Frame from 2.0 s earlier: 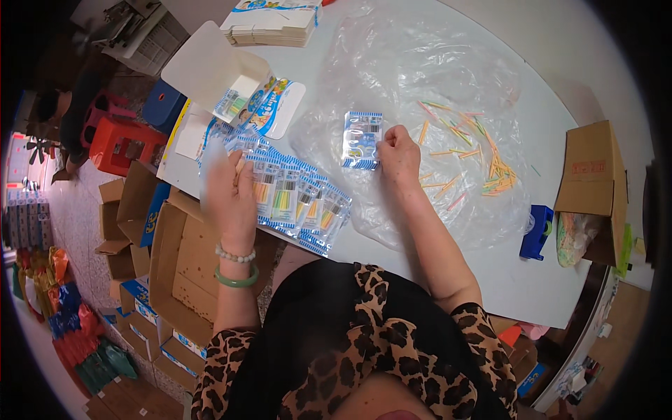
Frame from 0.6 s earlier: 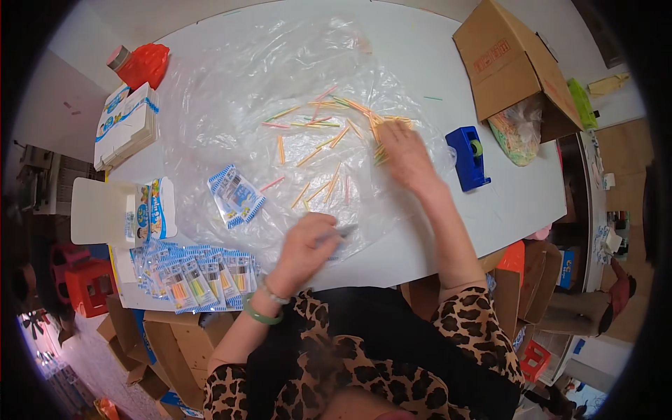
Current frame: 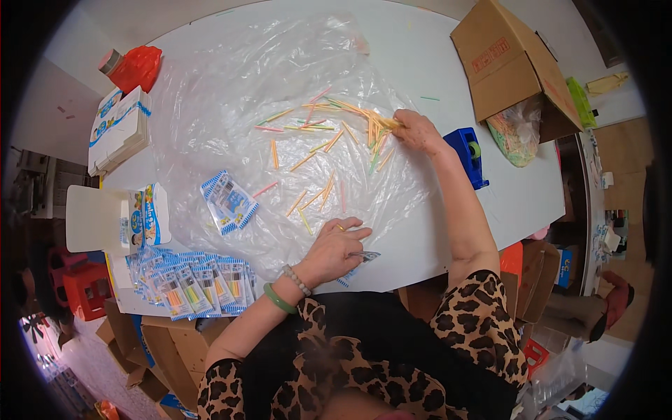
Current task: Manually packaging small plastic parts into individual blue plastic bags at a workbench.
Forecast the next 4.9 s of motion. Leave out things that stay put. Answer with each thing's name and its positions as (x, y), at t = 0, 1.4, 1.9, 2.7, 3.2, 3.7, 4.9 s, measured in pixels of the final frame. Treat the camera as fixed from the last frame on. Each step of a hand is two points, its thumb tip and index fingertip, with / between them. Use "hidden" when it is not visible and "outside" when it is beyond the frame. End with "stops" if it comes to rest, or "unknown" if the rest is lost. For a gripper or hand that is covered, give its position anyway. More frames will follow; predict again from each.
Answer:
blue-striped plastic bag: (357, 265) (323, 209) (319, 215) (270, 201) (289, 210) (294, 223) (276, 258)
bunch of orange plastic sticks: (386, 125) (329, 175) (324, 184) (318, 197) (318, 194) (318, 191) hidden
left hand: (358, 259)/(354, 259) (316, 232)/(313, 227) (314, 219)/(318, 203) (269, 210)/(266, 205) (276, 204)/(282, 195) (289, 213)/(292, 214) (292, 249)/(287, 250)
right hand: (395, 132)/(397, 124) (325, 169)/(324, 168) (295, 213)/(298, 202) (305, 202)/(305, 191) (307, 201)/(305, 193) (329, 180)/(323, 169) (307, 219)/(289, 190)

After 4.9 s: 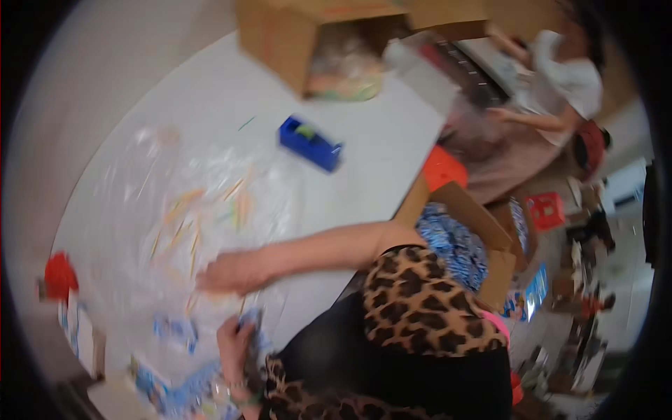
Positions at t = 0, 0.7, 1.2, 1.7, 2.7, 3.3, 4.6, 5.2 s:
blue-striped plastic bag: (253, 331) (266, 322) (265, 317) (242, 295) (220, 304) (228, 308) (230, 315) (234, 312)
bunch of orange plastic sticks: hidden (239, 266) (225, 221) (227, 241) (233, 278) (205, 281) (202, 295) (210, 298)
left hand: (250, 320)/(248, 323) (267, 319)/(261, 321) (266, 319)/(260, 321) (244, 295)/(238, 286) (218, 306)/(223, 310) (231, 306)/(228, 320) (232, 307)/(232, 317) (234, 307)/(235, 307)
right hand: (235, 294)/(202, 287) (252, 265)/(242, 256) (227, 237)/(231, 233) (234, 294)/(224, 285) (234, 282)/(228, 277) (194, 273)/(196, 269) (195, 299)/(197, 292) (202, 299)/(205, 292)

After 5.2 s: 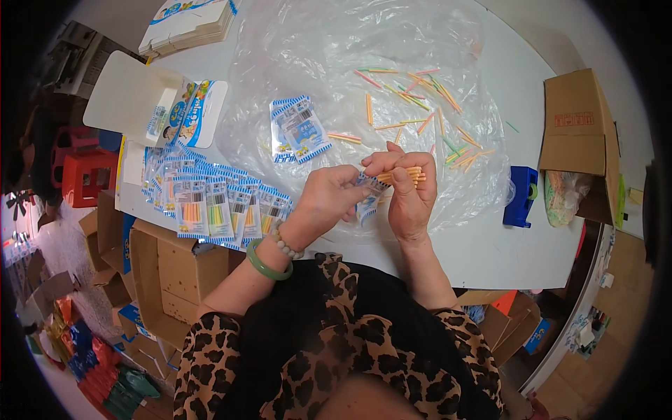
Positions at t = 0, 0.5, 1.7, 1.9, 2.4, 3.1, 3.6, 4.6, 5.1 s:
blue-striped plastic bag: (366, 197) (365, 206) (359, 181) (367, 180) (352, 187) (203, 194) (208, 212) stops
bunch of orange plastic sticks: (400, 175) (390, 168) (373, 174) (370, 176) hidden hidden hidden (207, 219) (207, 219)
left hand: (367, 192)/(364, 192) (363, 202)/(362, 201) (353, 179)/(366, 171) (353, 180)/(366, 162) (348, 181)/(355, 180) (208, 188)/(196, 172) (246, 196)/(236, 178) (346, 221)/(349, 221) (382, 219)/(386, 217)
right hand: (399, 168)/(398, 164) (395, 152)/(391, 158) (372, 192)/(368, 170) (383, 184)/(379, 175) (375, 195)/(372, 189) (427, 160)/(425, 150) (419, 91)/(419, 77) (369, 167)/(363, 145) (466, 156)/(461, 133)

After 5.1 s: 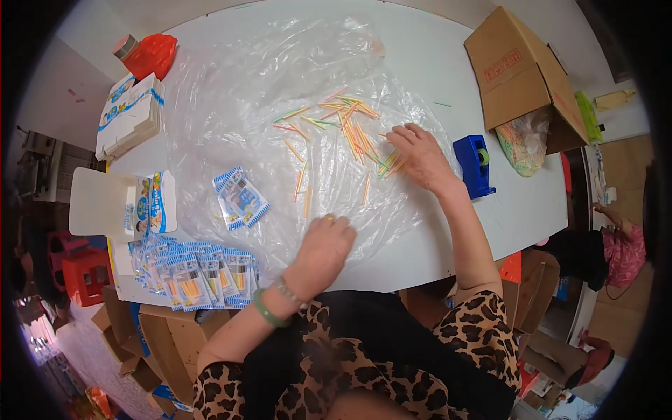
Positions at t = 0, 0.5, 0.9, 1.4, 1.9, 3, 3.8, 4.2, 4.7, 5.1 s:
bunch of orange and yellow plastic sticks: (356, 140) (356, 140) (355, 123) (356, 116) (340, 113) (349, 140) hidden hidden (354, 189) (323, 196)
left hand: (341, 245)/(344, 242) (373, 253)/(388, 223) (375, 253)/(389, 222) (376, 252)/(389, 221) (369, 253)/(384, 222) (337, 206)/(327, 174) (304, 187)/(293, 158) (324, 180)/(319, 155) (332, 243)/(333, 226) (187, 281)/(178, 279)
right hand: (405, 156)/(391, 137) (392, 138)/(393, 136) (362, 136)/(367, 132) (367, 119)/(375, 118) (356, 122)/(355, 116) (343, 144)/(342, 138) (318, 162)/(316, 160) (309, 186)/(313, 176) (336, 191)/(336, 184) (334, 193)/(334, 193)

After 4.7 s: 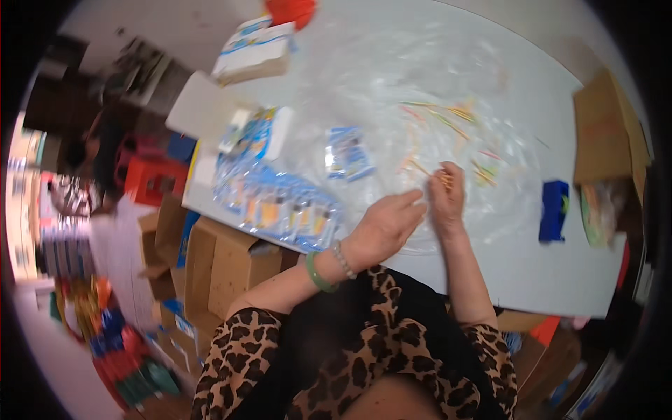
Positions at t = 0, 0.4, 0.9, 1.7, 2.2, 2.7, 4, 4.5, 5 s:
blue-striped plastic bag: (350, 152) (350, 152) (343, 154) (366, 165) (379, 190) (394, 190) (397, 196) (399, 185) (404, 196)
bunch of orange and yellow plastic sticks: (443, 178) (422, 175) (415, 175) (402, 175) hidden hidden hidden (404, 180) (390, 200)
left hand: (411, 219)/(417, 203) (262, 210)/(255, 205) (343, 159)/(331, 159) (366, 155)/(371, 155) (368, 173)/(369, 170) (383, 186)/(375, 193) (398, 188)/(406, 184) (385, 185)/(397, 179) (400, 196)/(405, 187)
right hand: (424, 179)/(426, 173) (422, 181)/(421, 180) (388, 169)/(392, 164) (382, 178)/(384, 179) (382, 172)/(384, 170) (429, 175)/(426, 169) (412, 169)/(402, 160) (412, 196)/(409, 186) (406, 206)/(403, 194)

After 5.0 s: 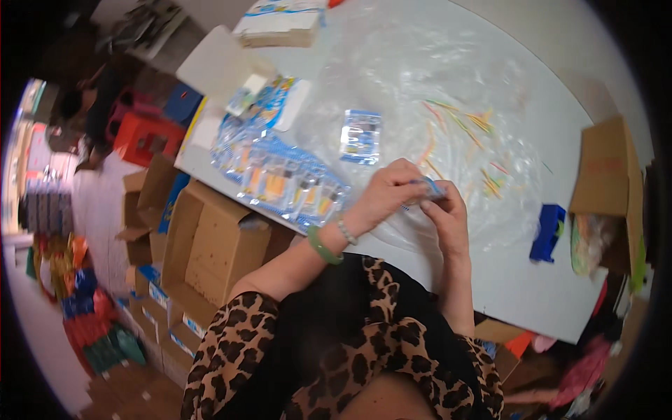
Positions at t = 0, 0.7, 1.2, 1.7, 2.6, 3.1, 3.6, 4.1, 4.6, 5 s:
blue-striped plastic bag: (274, 184) (274, 185) (289, 175) (269, 221) (260, 208) (262, 238) (275, 227) (255, 214) (311, 240) (316, 255)
blue-striped plastic bag: (423, 192) (386, 208) (339, 210) (282, 229) (261, 212) (266, 238) (277, 236) (271, 223) (328, 255) (336, 267)
bunch of orange and yellow plastic sticks: (406, 193) (380, 215) (330, 218) hidden hidden hidden hidden (272, 227) (324, 261) (333, 267)
blue bag of orange-pink sticks: hidden hidden hidden (265, 175) (274, 175) (272, 203) (275, 223) (257, 216) (308, 247) (317, 260)
blue bag of green-yellow sticks: hidden hidden hidden (290, 181) (290, 181) (290, 181) (290, 181) (303, 169) (360, 219) (364, 274)
left hand: (419, 191)/(425, 184) (276, 180)/(262, 174) (288, 179)/(277, 185) (276, 228)/(282, 211) (264, 208)/(260, 198) (267, 239)/(263, 229) (277, 234)/(285, 219) (262, 220)/(268, 204) (313, 244)/(321, 233) (326, 270)/(333, 255)
right hand: (421, 203)/(421, 190) (385, 214)/(380, 203) (335, 219)/(330, 201) (286, 226)/(292, 209) (288, 183)/(304, 175) (285, 205)/(288, 190) (283, 229)/(286, 218) (298, 178)/(316, 165) (358, 222)/(358, 206) (365, 277)/(360, 254)

